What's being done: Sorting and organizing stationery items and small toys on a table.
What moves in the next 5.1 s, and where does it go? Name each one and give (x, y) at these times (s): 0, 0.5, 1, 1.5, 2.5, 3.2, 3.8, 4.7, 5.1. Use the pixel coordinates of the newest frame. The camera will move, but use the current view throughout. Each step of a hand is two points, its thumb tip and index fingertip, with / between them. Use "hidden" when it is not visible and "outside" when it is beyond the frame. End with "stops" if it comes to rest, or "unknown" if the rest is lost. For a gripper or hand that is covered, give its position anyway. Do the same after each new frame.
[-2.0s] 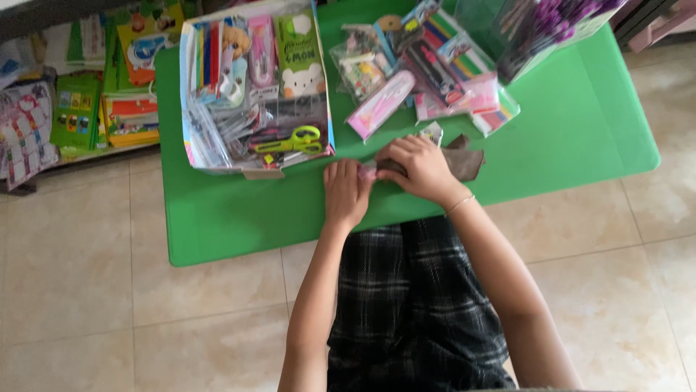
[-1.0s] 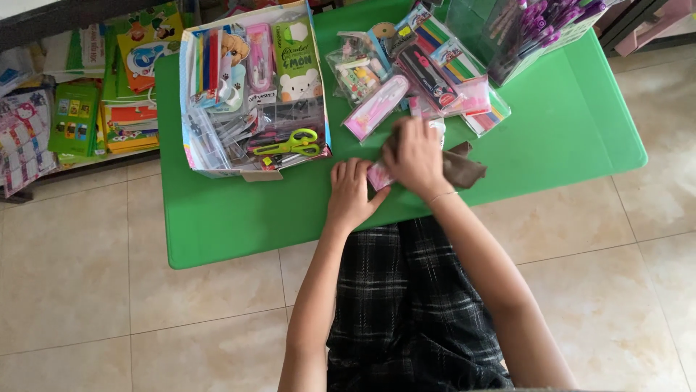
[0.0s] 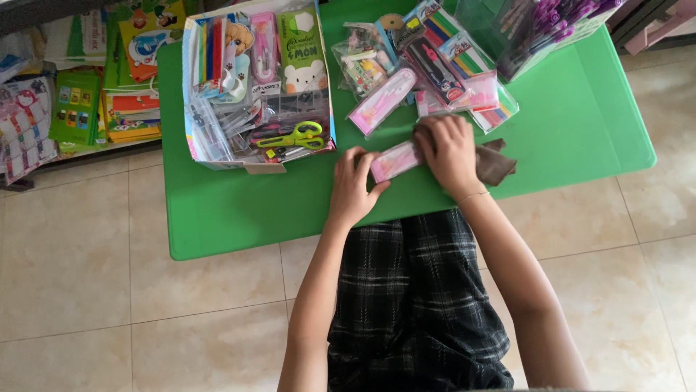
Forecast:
pink compass case in plastic packaging: (402, 157) (401, 156) (398, 160) (403, 162) (410, 158) (412, 153) (397, 144) (396, 148) (395, 149)
brown cleaning cloth: (483, 161) (456, 169) (470, 161) (480, 155) (470, 156) (463, 148) (465, 144) (453, 163) (478, 163)
left hand: (390, 183)/(377, 155) (380, 180)/(369, 158) (388, 177)/(372, 150) (393, 178)/(381, 164) (389, 176)/(380, 160) (389, 175)/(382, 160) (378, 167)/(370, 154) stops
right hand: (415, 138)/(419, 128) (384, 137)/(396, 148) (394, 141)/(409, 148) (423, 125)/(435, 142) (460, 116)/(445, 132) (475, 115)/(452, 126) (496, 116)/(470, 119) (389, 138)/(397, 123) (409, 143)/(408, 126)

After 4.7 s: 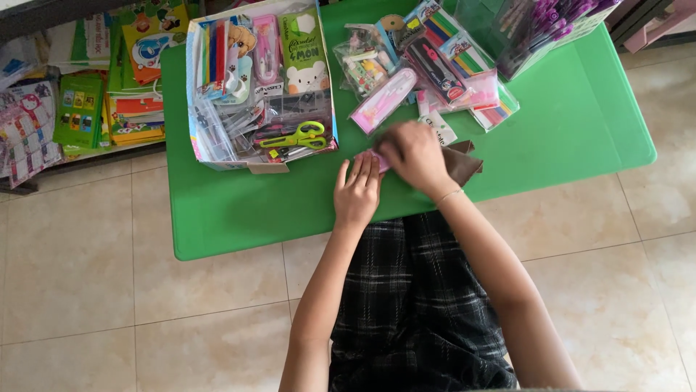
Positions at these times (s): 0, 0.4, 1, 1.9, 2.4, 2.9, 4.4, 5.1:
pink compass case in plastic packaging: (396, 150) (394, 151) (392, 149) (392, 146) (393, 143) (390, 145) (385, 169) (371, 171)
brown cleaning cloth: (452, 164) (477, 164) (466, 167) (477, 175) (465, 175) (460, 171) (431, 171) (437, 192)
left hand: (380, 173)/(374, 159) (381, 171)/(374, 161) (380, 170)/(373, 159) (379, 170)/(373, 159) (378, 170)/(372, 159) (378, 170)/(372, 161) (388, 198)/(405, 168) (373, 184)/(362, 157)
right hand: (389, 140)/(396, 125) (409, 144)/(407, 128) (398, 163)/(392, 149) (415, 140)/(415, 129) (397, 164)/(391, 152) (402, 136)/(400, 127) (426, 145)/(440, 128) (377, 163)/(378, 152)

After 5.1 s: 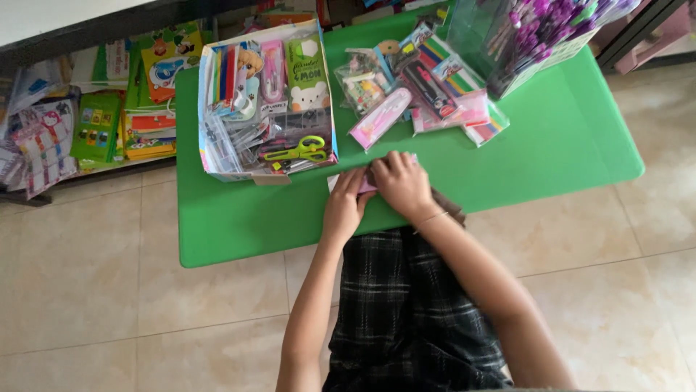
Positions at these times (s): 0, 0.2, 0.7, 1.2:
pink compass case in plastic packaging: (372, 180) (369, 181) (384, 150) (397, 129)
brown cleaning cloth: (435, 200) (421, 203) (428, 197) (426, 187)
left hand: (374, 191)/(364, 166) (373, 192)/(358, 166) (360, 184)/(337, 157) (390, 133)/(388, 132)
right hand: (378, 172)/(379, 161) (380, 190)/(381, 155) (397, 174)/(401, 149) (415, 145)/(411, 143)

